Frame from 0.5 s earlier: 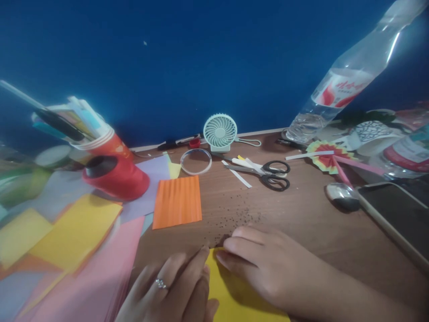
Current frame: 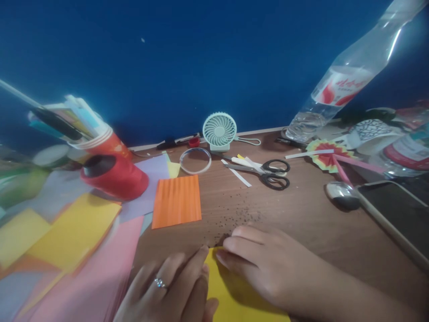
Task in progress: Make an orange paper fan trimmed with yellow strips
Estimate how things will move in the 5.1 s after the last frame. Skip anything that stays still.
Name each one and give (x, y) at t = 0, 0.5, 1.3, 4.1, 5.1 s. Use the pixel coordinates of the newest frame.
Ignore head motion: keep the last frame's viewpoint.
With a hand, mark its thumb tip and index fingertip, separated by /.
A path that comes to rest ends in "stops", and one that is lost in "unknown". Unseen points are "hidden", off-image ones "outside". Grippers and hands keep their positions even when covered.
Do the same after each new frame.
yellow paper square with folded edge: (235, 297) (237, 296) (228, 290) (236, 282) (233, 273)
right hand: (231, 256)/(230, 263) (233, 256)/(227, 262) (233, 258)/(224, 263) (250, 240)/(248, 245) (245, 229)/(242, 212)

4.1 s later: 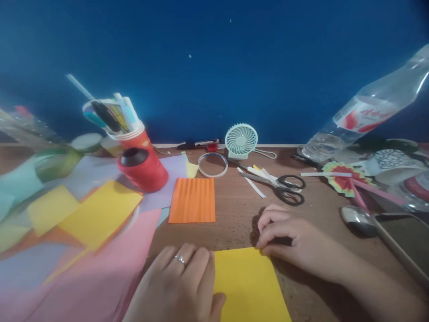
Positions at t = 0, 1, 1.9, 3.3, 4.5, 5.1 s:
yellow paper square with folded edge: (247, 286) (247, 275) (237, 260) (243, 291) (245, 292) (242, 299)
left hand: (206, 279)/(208, 274) (207, 237)/(207, 241) (201, 232)/(200, 222) (220, 265)/(214, 257) (221, 268)/(220, 281) (227, 269)/(227, 285)
right hand: (262, 248)/(260, 252) (260, 236)/(258, 219) (258, 228)/(257, 210) (247, 252)/(249, 235) (245, 257)/(242, 263) (238, 274)/(235, 273)

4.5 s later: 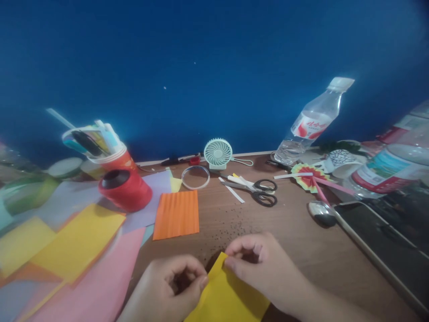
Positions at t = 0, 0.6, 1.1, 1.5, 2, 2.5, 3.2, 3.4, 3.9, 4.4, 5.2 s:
yellow paper square with folded edge: (227, 297) (224, 305) (216, 291) outside (215, 296) (210, 317) (213, 292) (207, 265) (213, 298) (209, 312) (222, 302)
black-handled scissors: (255, 190) (255, 190) (255, 190) (255, 190) (255, 190) (255, 190) (255, 190) (255, 190) (254, 196) (279, 187) (279, 186)
white-handled craft knife: (242, 182) (242, 182) (242, 182) (242, 182) (242, 182) (242, 182) (242, 182) (242, 182) (242, 182) (242, 182) (242, 191)
left hand: (205, 278)/(204, 291) (211, 278)/(212, 295) (197, 263)/(196, 273) (203, 290)/(209, 298) (193, 263)/(194, 272) (190, 294)/(197, 306) (200, 260)/(203, 252) (188, 242)/(185, 230) (193, 271)/(202, 242) (196, 289)/(203, 248) (201, 279)/(209, 247)
right hand: (226, 263)/(224, 269) (220, 280)/(217, 281) (236, 255)/(242, 264) (229, 286)/(224, 292) (247, 240)/(244, 245) (211, 298)/(213, 310) (230, 252)/(229, 266) (249, 223)/(245, 229) (263, 207)/(258, 185) (286, 194)/(290, 175) (262, 205)/(260, 205)

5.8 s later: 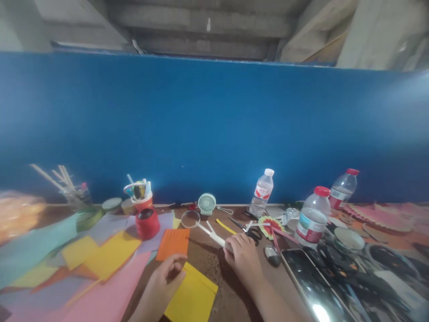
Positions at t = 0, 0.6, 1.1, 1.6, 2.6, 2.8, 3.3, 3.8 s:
yellow paper square with folded edge: (192, 295) (198, 307) (195, 298) (194, 286) (184, 293) (184, 293) stops
white-handled craft knife: (219, 240) (220, 239) (222, 240) (228, 254) (216, 275) stops
left hand: (185, 270)/(186, 261) (181, 279)/(188, 268) (186, 282)/(192, 282) (186, 270)/(192, 272) (190, 265)/(194, 269) (189, 266)/(193, 270) (187, 267)/(193, 269) (187, 269)/(192, 275)
right hand: (229, 248)/(228, 247) (230, 248)/(227, 246) (231, 247)/(225, 244) (234, 252)/(226, 249) (226, 264)/(214, 262) (226, 266)/(212, 261) stops

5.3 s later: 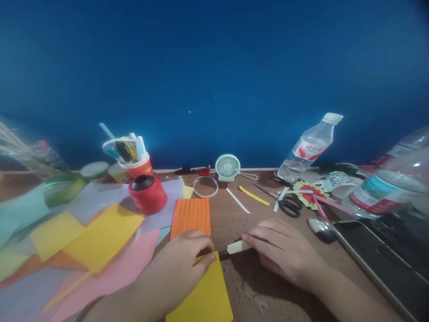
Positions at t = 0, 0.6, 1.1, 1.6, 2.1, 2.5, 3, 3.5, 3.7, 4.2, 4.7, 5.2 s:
yellow paper square with folded edge: (203, 293) (193, 299) (186, 265) (179, 220) (185, 202) (183, 201) (177, 202) (182, 203) (187, 205) (183, 211) stops
white-handled craft knife: (236, 247) (237, 250) (243, 236) (233, 237) (225, 241) (224, 241) (222, 241) (217, 248) (221, 248) (224, 246) stops
left hand: (210, 253)/(213, 261) (208, 267)/(211, 265) (182, 205)/(209, 238) (207, 242)/(210, 239) (201, 229)/(201, 245) (197, 225)/(196, 218) (199, 225)/(193, 202) (208, 220)/(198, 206) (209, 220)/(201, 209) (206, 221)/(199, 212) (204, 217)/(192, 203) (206, 220)/(199, 216)
right hand: (261, 247)/(244, 239) (262, 249)/(246, 241) (266, 241)/(251, 231) (254, 259)/(240, 239) (246, 269)/(235, 246) (246, 270)/(235, 247) (237, 272)/(230, 239) (219, 275)/(219, 272) (223, 275)/(227, 274) (225, 268)/(232, 274) (229, 265)/(234, 276) (229, 264)/(235, 275)

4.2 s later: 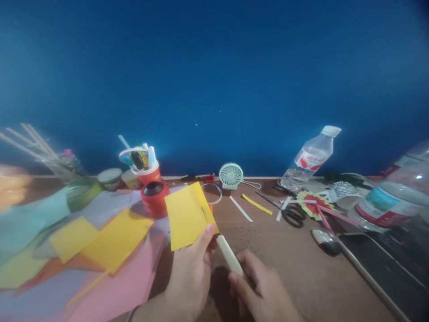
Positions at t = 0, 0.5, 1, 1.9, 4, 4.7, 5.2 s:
yellow paper square with folded edge: (190, 216) (188, 216) (189, 217) (188, 213) (193, 222) (199, 269) (194, 264)
white-handled craft knife: (227, 251) (228, 252) (229, 252) (228, 250) (233, 242) (240, 286) (244, 275)
left hand: (210, 226)/(204, 217) (209, 222)/(198, 209) (211, 225)/(204, 221) (210, 219)/(196, 206) (214, 234)/(208, 227) outside (212, 318)/(220, 260)
right hand: (227, 272)/(234, 280) (231, 270)/(236, 282) (231, 269)/(237, 281) (232, 267)/(237, 279) (245, 261)/(241, 251) (261, 290)/(248, 284) (262, 278)/(247, 264)

